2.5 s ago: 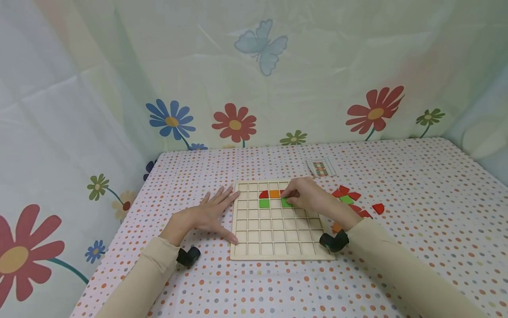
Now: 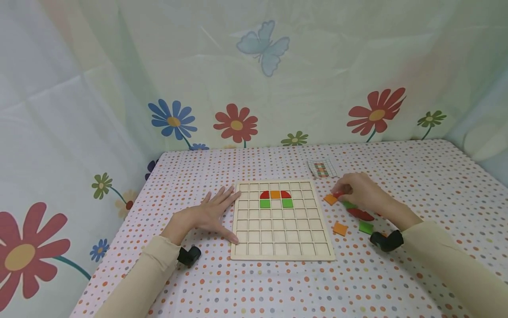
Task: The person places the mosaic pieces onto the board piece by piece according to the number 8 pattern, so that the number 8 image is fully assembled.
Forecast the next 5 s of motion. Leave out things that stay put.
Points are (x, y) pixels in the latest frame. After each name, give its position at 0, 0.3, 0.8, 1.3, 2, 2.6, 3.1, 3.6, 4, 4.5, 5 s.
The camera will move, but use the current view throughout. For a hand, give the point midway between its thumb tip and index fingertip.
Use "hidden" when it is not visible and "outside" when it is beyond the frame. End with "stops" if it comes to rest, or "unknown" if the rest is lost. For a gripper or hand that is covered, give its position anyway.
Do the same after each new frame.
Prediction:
red quarter-circle tile: (337, 194) (325, 188) (273, 206) (266, 213) stops
right hand: (347, 197) (331, 193) (282, 207) (273, 212) (273, 212) (273, 211) (274, 212) (272, 213) (274, 214) (291, 212) (340, 207)

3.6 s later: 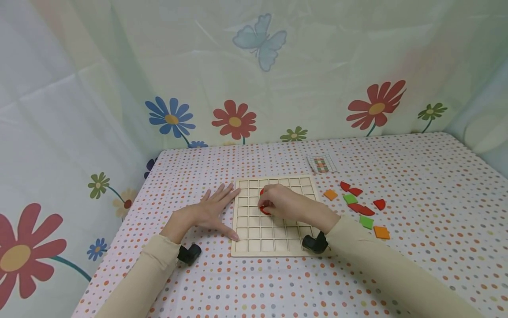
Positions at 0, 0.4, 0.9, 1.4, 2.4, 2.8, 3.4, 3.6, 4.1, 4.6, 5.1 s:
orange square tile: (330, 194) (330, 194) (330, 194) (330, 194) (329, 194) (333, 194) (334, 194) (334, 194) (311, 191) (277, 206) (277, 210)
right hand: (272, 210) (274, 211) (291, 208) (340, 203) (337, 198) (339, 198) (340, 197) (341, 198) (316, 191) (287, 205) (284, 208)

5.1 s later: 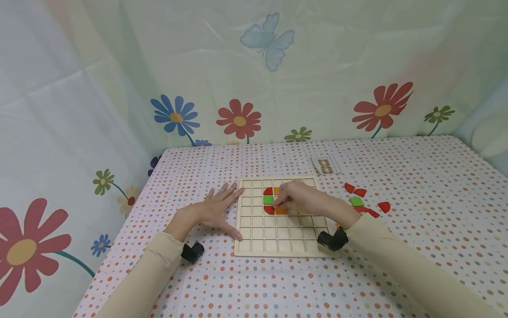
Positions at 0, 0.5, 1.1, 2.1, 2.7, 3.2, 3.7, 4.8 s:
red quarter-circle tile: hidden hidden hidden (362, 211) (361, 209) (359, 204) (332, 195) (293, 209)
right hand: (288, 208) (287, 205) (289, 209) (367, 210) (370, 213) (364, 212) (336, 205) (301, 207)

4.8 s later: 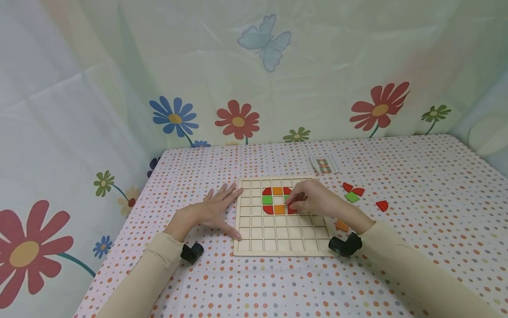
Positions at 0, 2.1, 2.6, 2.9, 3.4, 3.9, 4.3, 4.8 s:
orange square tile: (342, 226) (342, 226) (342, 226) (342, 224) (342, 224) (326, 212) (287, 213) (281, 219)
right hand: (299, 207) (309, 210) (346, 223) (351, 226) (351, 227) (333, 214) (296, 213) (289, 218)

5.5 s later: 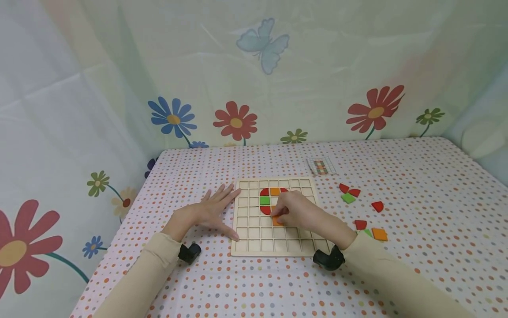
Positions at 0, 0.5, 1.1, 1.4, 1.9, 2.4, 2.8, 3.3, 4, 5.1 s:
red quarter-circle tile: (360, 224) (360, 224) (360, 224) (360, 223) (360, 221) (359, 220) (358, 219) (354, 215) (311, 210) (290, 220)
right hand: (286, 220) (286, 220) (295, 219) (330, 218) (368, 222) (365, 221) (364, 222) (362, 222) (318, 214) (296, 220)

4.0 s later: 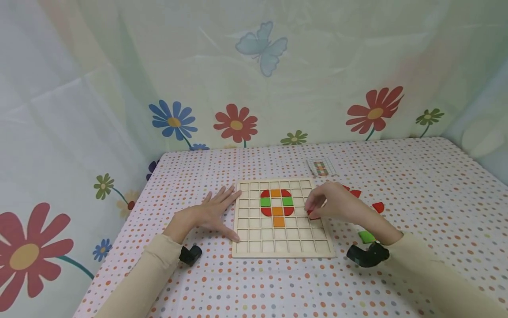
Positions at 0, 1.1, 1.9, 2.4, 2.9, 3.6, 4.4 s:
red quarter-circle tile: (311, 211) (290, 221) stops
red quarter-circle tile: (379, 207) (379, 207) (379, 207) (379, 207) (377, 206) (377, 207) (348, 194)
right hand: (319, 215) (296, 221) (303, 220) (374, 209) (389, 209) (388, 209) (354, 198)

